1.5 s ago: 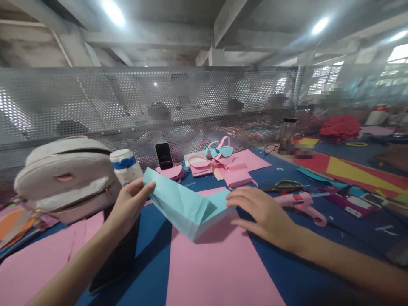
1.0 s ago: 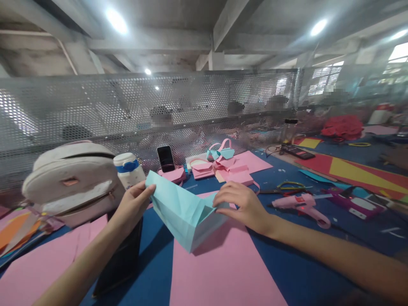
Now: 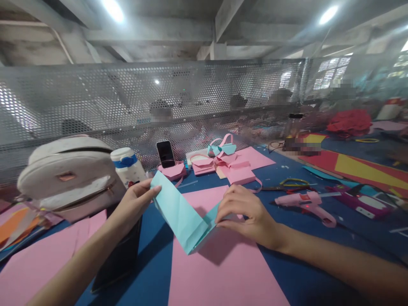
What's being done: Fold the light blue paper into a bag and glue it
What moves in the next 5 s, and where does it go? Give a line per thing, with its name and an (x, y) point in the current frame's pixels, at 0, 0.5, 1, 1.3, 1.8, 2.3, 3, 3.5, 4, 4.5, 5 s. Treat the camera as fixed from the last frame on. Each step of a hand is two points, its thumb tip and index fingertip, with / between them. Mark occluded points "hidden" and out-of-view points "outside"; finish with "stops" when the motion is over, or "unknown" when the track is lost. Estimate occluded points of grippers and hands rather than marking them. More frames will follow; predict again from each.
light blue folded paper: (183, 220) (184, 223) (183, 225) (183, 227) (183, 232) (183, 234) (184, 236) (193, 231) (201, 224) (210, 210) (218, 218)
left hand: (164, 186)/(166, 184) (165, 189)/(169, 185) (164, 191)/(168, 187) (164, 191)/(169, 188) (167, 193)/(172, 191) (168, 195)/(173, 193) (172, 195)/(175, 196) (184, 207)/(184, 181) (196, 233)/(190, 223) (213, 237)/(219, 245) (209, 242)/(217, 270)
right hand: (215, 225)/(218, 225) (215, 228)/(217, 229) (214, 230)/(215, 231) (212, 242)/(211, 238) (210, 251)/(209, 243) (210, 255)/(209, 250) (210, 254)/(210, 252) (211, 243)/(212, 240) (214, 233)/(213, 231) (215, 230)/(216, 228) (210, 246)/(211, 249)

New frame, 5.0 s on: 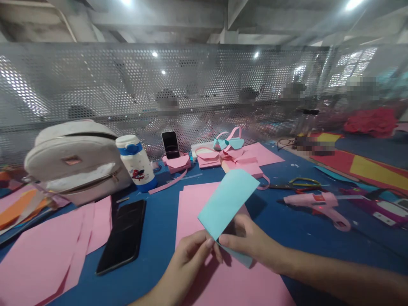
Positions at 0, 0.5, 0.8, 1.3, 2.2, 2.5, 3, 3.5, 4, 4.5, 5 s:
light blue folded paper: (226, 212) (239, 225) (240, 225) (244, 228) (244, 226) (245, 227) (244, 224) (245, 221) (248, 228) stops
left hand: (216, 237)/(223, 266) (223, 247)/(228, 278) (216, 238)/(220, 280) (217, 239)/(222, 281) (211, 232)/(209, 224) (216, 239)/(212, 220) (214, 234)/(212, 223) (210, 236)/(205, 210) (210, 252)/(208, 220) (214, 257)/(214, 222) (216, 256)/(219, 224)
right hand: (217, 241)/(217, 244) (217, 235)/(228, 255) (216, 238)/(231, 261) (217, 238)/(232, 266) (216, 239)/(227, 253) (218, 236)/(228, 252) (219, 235)/(223, 245) (220, 227)/(225, 237) (219, 231)/(219, 244) (218, 230)/(214, 238) (218, 232)/(216, 235)

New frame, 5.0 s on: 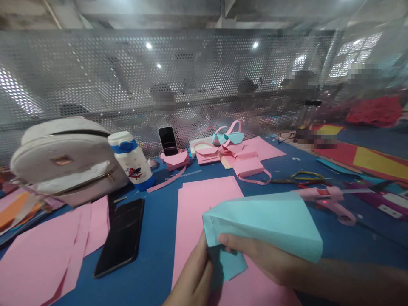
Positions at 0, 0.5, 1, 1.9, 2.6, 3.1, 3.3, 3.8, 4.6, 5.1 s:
light blue folded paper: (251, 228) (251, 230) (249, 223) (242, 222) (243, 224) (245, 222) (244, 223) (243, 224) (221, 228) (210, 217)
left hand: (217, 257)/(219, 223) (220, 260)/(222, 224) (221, 256)/(218, 218) (220, 239)/(215, 230) (223, 247)/(214, 241) (215, 233)/(209, 236) (217, 236)/(210, 238) (217, 239)/(212, 245) (217, 244)/(220, 226) (208, 228)/(211, 223)
right hand: (219, 232)/(216, 234) (221, 233)/(215, 228) (221, 224)/(221, 240) (223, 234)/(214, 227) (223, 242)/(215, 237) (223, 234)/(217, 229) (222, 238)/(217, 234) (224, 243)/(216, 233) (234, 266)/(224, 255) (228, 224)/(223, 228)

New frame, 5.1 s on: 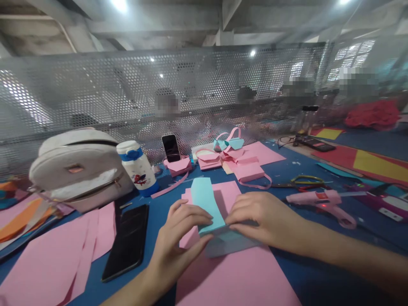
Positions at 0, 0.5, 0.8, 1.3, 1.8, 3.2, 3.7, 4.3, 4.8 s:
light blue folded paper: (212, 220) (212, 219) (212, 219) (213, 220) (211, 220) (205, 205) (204, 207) (197, 210) (197, 211)
left hand: (210, 230)/(214, 226) (208, 229)/(213, 232) (210, 230)/(214, 233) (209, 231)/(215, 235) (210, 231)/(215, 233) (208, 228)/(185, 191) (208, 232)/(186, 185) (200, 218)/(185, 198) (202, 217)/(188, 198)
right hand: (230, 227)/(225, 230) (229, 227)/(226, 231) (224, 229)/(223, 220) (219, 230)/(219, 229) (221, 228)/(222, 230) (228, 220)/(226, 224) (230, 222)/(228, 229) (225, 230)/(225, 232) (219, 238)/(217, 238)

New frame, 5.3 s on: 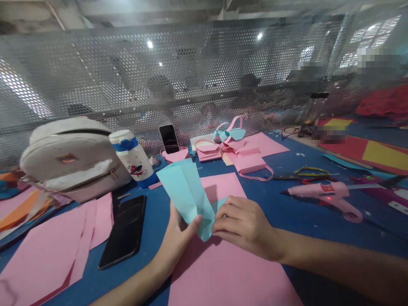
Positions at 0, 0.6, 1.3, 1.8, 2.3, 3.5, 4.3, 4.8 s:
light blue folded paper: (192, 202) (193, 200) (193, 199) (192, 200) (192, 200) (193, 199) (195, 201) (219, 198)
left hand: (199, 209)/(186, 190) (206, 216)/(188, 190) (203, 213)/(188, 189) (200, 211)/(186, 189) (202, 213)/(186, 189) (205, 213)/(189, 190) (202, 212)/(186, 188) (218, 235)/(193, 185)
right hand: (213, 229)/(214, 231) (214, 230)/(213, 229) (215, 227)/(215, 230) (216, 228)/(215, 225) (218, 221)/(219, 225) (212, 235)/(212, 230) (217, 236)/(216, 213) (215, 228)/(209, 222)

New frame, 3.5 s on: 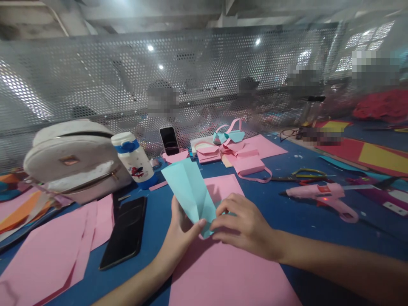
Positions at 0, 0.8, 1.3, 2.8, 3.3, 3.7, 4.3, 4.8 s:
light blue folded paper: (193, 200) (195, 201) (219, 199) (224, 207) stops
left hand: (205, 213)/(190, 191) (203, 212)/(187, 189) (217, 234)/(193, 186) (215, 237)/(210, 198) (211, 231)/(207, 222) (209, 231)/(210, 229) (209, 231)/(210, 228) (208, 230)/(208, 224)
right hand: (212, 234)/(211, 230) (217, 236)/(215, 214) (214, 228)/(209, 222) (213, 231)/(209, 230) (214, 230)/(207, 223) (214, 232)/(207, 225) (214, 231)/(208, 227) (214, 232)/(204, 220)

